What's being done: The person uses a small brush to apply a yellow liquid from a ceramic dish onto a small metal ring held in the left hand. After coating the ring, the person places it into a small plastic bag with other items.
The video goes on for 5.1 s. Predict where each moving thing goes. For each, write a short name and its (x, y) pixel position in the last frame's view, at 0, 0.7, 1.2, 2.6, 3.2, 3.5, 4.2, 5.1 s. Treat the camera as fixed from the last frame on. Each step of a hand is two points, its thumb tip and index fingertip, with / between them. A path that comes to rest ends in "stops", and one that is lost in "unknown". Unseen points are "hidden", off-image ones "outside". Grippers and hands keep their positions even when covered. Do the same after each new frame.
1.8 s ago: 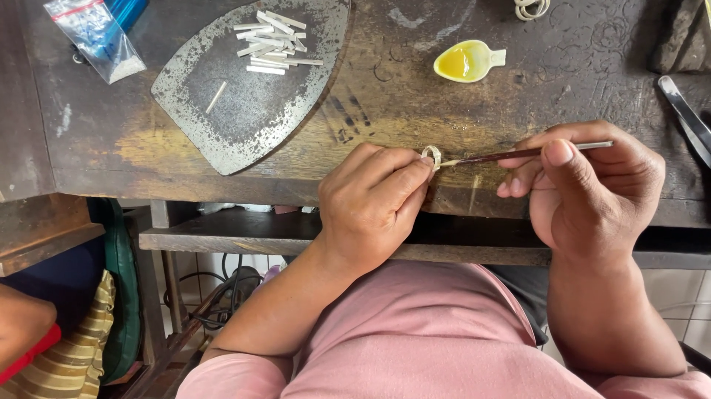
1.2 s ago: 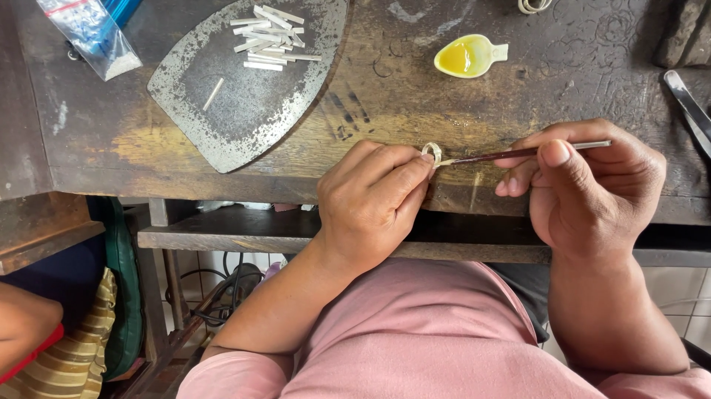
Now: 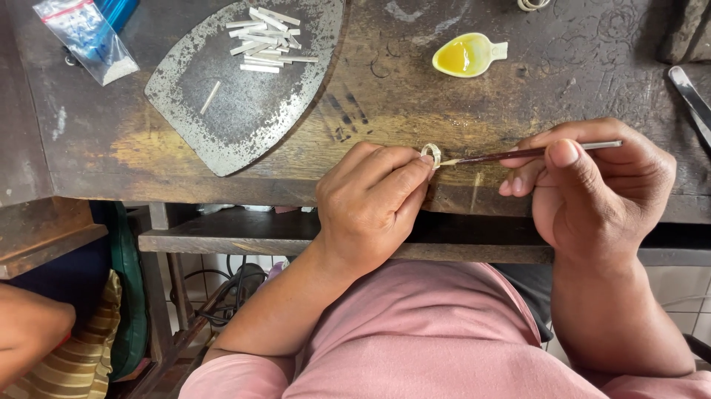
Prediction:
thin brown-handled brush: (530, 153) (528, 152) (529, 152) (548, 119) (538, 156) (526, 155) stops
left hand: (428, 159)/(431, 165) (429, 160)/(431, 163) (430, 158)/(432, 161) (434, 146)/(433, 151) (433, 164)/(429, 169) stops
right hand: (558, 143)/(542, 149) (550, 144)/(534, 146) (550, 145)/(536, 145) (566, 112)/(560, 113) (565, 151)/(548, 148) (546, 153)/(535, 145) (554, 150)/(540, 148) (552, 149)/(539, 147)

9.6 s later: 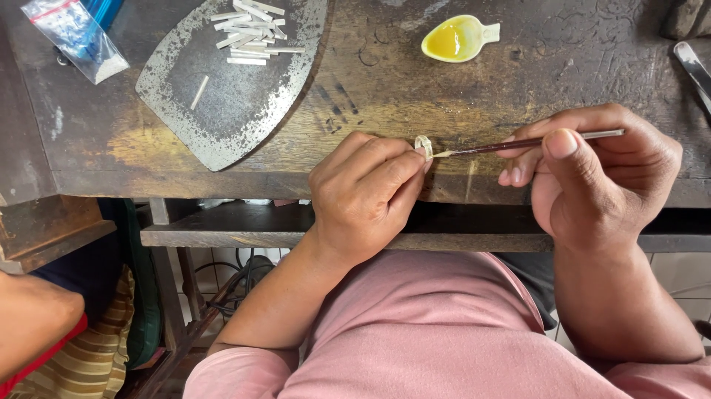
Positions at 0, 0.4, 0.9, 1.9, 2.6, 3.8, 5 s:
small silver ring: (423, 147) (423, 147) (423, 147) (424, 163) (432, 182) (440, 163) (427, 151)
thin brown-handled brush: (528, 143) (526, 142) (522, 144) (538, 142) (552, 154) (547, 153) (526, 138)
left hand: (425, 150)/(423, 162) (425, 148)/(421, 161) (423, 151)/(421, 160) (415, 168)/(418, 178) (423, 185)/(430, 190) (427, 163)/(430, 165) (412, 152)/(417, 152)
right hand: (554, 133)/(540, 135) (550, 133)/(538, 134) (544, 134)/(534, 136) (568, 132)/(550, 134) (589, 148)/(572, 148) (581, 148)/(559, 146) (561, 127)/(544, 131)

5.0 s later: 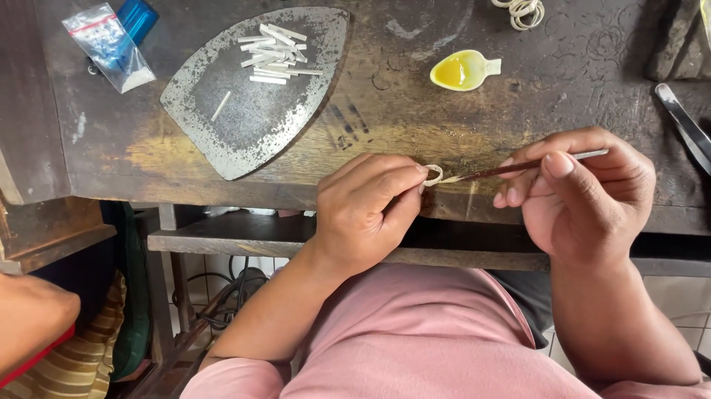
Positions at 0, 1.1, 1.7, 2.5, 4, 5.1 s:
right hand: (554, 158)/(539, 161) (541, 162)/(526, 161) stops

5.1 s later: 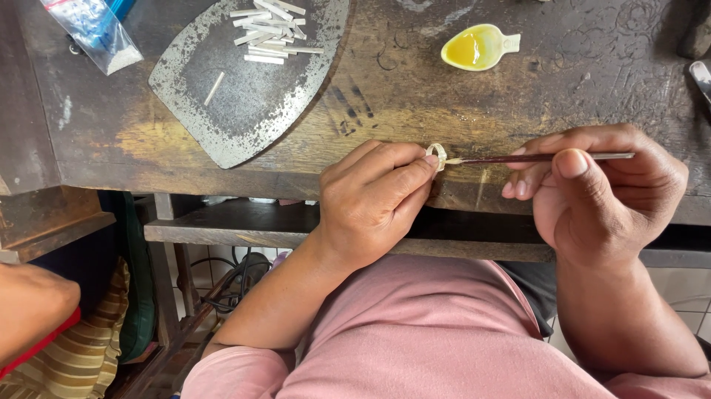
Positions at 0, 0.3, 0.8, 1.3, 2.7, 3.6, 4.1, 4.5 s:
thin brown-handled brush: (539, 158) (538, 159) (540, 160) (543, 158) (532, 163) (534, 165) (564, 169) (563, 183)
left hand: (433, 160)/(434, 168) (433, 160)/(434, 168) (434, 160)/(434, 166) (434, 159)/(435, 167) (429, 160)/(428, 170) (434, 159)/(430, 168) (440, 157)/(432, 169) (442, 172)/(436, 184)
right hand: (565, 156)/(561, 153) (565, 155)/(557, 152) (570, 155)/(560, 153) (574, 152)/(564, 154) (558, 161)/(542, 152) (563, 166)/(553, 165) (590, 181)/(583, 164) (586, 198)/(578, 184)

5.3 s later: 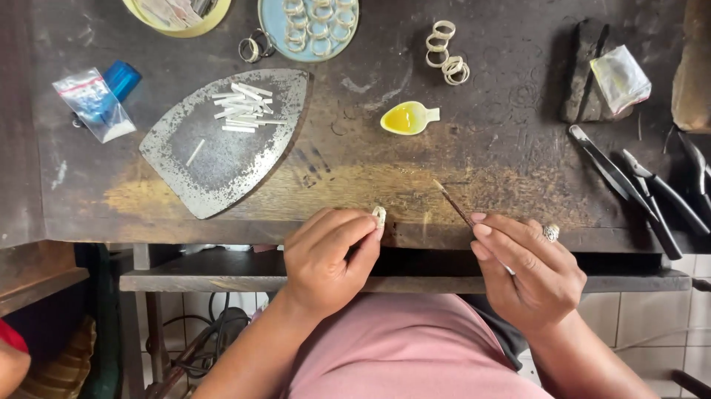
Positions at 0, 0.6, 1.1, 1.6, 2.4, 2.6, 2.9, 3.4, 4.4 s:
small silver ring: (379, 216) (379, 216) (384, 220) (385, 202) stops
thin brown-handled brush: (471, 224) (444, 224) (474, 222) (479, 198) (463, 200) stops
left hand: (377, 221)/(374, 227) (376, 220)/(372, 225) (379, 225)/(377, 226) (383, 209)/(380, 212) (380, 205)/(379, 208) stops
right hand: (482, 240)/(480, 230) (451, 236)/(434, 236) (487, 240)/(487, 244) (499, 199)/(488, 192) (474, 202)/(472, 195) stops

